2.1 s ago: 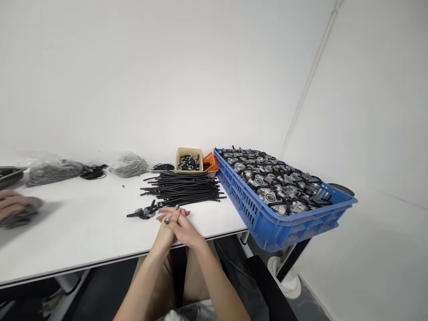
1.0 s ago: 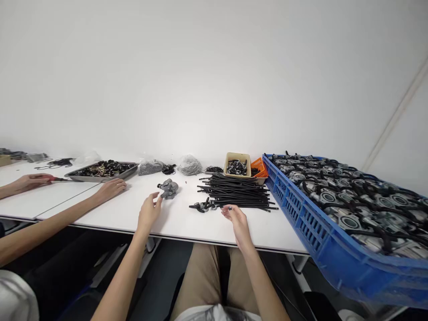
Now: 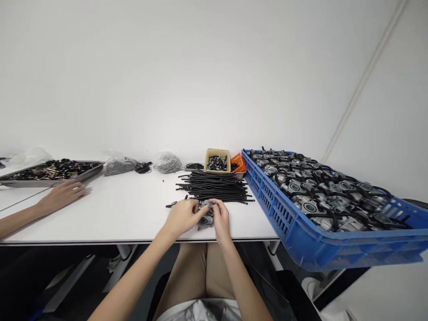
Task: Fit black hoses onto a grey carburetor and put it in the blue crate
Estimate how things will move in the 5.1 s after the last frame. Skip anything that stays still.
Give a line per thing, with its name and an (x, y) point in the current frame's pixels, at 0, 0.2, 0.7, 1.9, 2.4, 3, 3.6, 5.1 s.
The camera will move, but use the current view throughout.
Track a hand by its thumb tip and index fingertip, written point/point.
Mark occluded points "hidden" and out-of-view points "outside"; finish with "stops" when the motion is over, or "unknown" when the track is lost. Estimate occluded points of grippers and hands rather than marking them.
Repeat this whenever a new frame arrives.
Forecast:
short curved black hose: (174, 206) (174, 206) (175, 209) (222, 199) stops
left hand: (205, 204)/(194, 215) (177, 203)/(172, 203) (176, 195)/(176, 198) (217, 217)/(210, 194) (218, 217)/(213, 199) stops
right hand: (214, 203)/(210, 201) (212, 204)/(208, 202) (212, 205)/(210, 200) (220, 198)/(219, 198) (219, 202)/(215, 194) (216, 203)/(217, 195) stops

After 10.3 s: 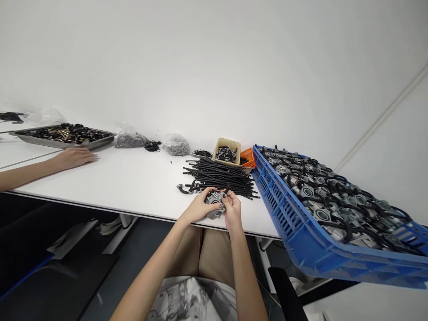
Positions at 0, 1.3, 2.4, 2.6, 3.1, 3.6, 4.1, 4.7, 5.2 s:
grey metal carburetor: (215, 202) (216, 204) (216, 203) (216, 204) (214, 206) (204, 199) (200, 195) stops
long black hose: hidden hidden hidden hidden hidden hidden (234, 190) (240, 172) (244, 203)
left hand: (221, 205)/(219, 190) (221, 206)/(221, 191) (220, 205)/(219, 191) (220, 205)/(219, 191) (216, 197)/(219, 189) (197, 185)/(206, 185) (195, 184)/(202, 186) stops
right hand: (222, 194)/(222, 192) (228, 193)/(226, 191) (229, 193)/(228, 190) (228, 193)/(228, 190) (221, 195)/(221, 189) (218, 176)/(214, 171) (243, 194)/(237, 191) (239, 185)/(243, 174) (219, 199)/(219, 194)

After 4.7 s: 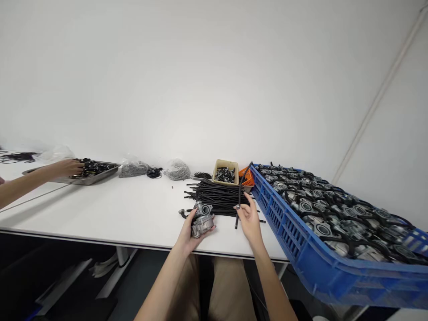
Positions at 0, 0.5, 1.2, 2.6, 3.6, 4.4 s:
long black hose: (239, 193) (247, 224) (251, 224) (242, 222) (246, 222) (242, 220)
right hand: (239, 206)/(243, 194) (222, 222)/(221, 217) (222, 223)/(222, 223) (215, 226)/(217, 228) stops

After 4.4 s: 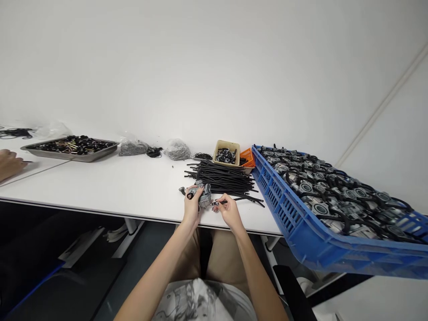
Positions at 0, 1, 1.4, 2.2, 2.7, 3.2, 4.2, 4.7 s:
grey metal carburetor: (202, 196) (203, 195) (206, 199) (210, 208) (210, 203) (208, 196) stops
long black hose: (240, 198) (239, 199) (227, 198) (218, 220) (220, 211) (222, 215) (220, 202) (216, 202)
left hand: (203, 187)/(197, 187) (199, 185)/(199, 186) (197, 183)/(208, 187) (201, 188)/(211, 196) (206, 189)/(210, 190) (210, 191)/(203, 186) stops
right hand: (215, 203)/(218, 204) (216, 202)/(218, 201) (221, 202)/(221, 194) (220, 212)/(219, 188) (220, 200)/(221, 188) (217, 203)/(217, 201) (221, 202)/(226, 202) (218, 202)/(222, 197)

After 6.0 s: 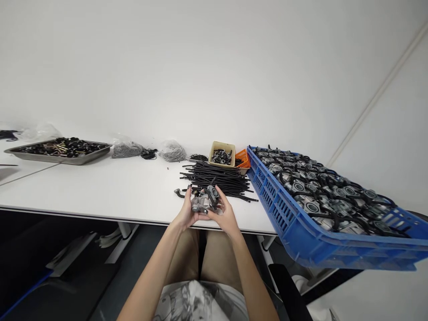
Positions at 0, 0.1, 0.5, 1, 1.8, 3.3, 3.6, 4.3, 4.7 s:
grey metal carburetor: (204, 200) (205, 197) (213, 197) (214, 196) (208, 199) (199, 205) (200, 206) (199, 207) (197, 209)
long black hose: (215, 202) (215, 194) (225, 195) (226, 194) (218, 198) (197, 222) stops
left hand: (191, 188)/(211, 193) (192, 188)/(212, 194) (196, 189)/(208, 193) (197, 190)/(206, 193) (201, 192)/(206, 188) (191, 187)/(208, 194) (195, 188)/(209, 198) (193, 189)/(201, 196) (192, 190)/(203, 197)
right hand: (207, 211)/(216, 186) (209, 207)/(217, 187) (215, 199)/(221, 193) (218, 197)/(221, 193) (208, 209)/(217, 189) (202, 221)/(207, 196) (201, 223)/(207, 196) (202, 221)/(216, 193) (202, 221)/(210, 196)

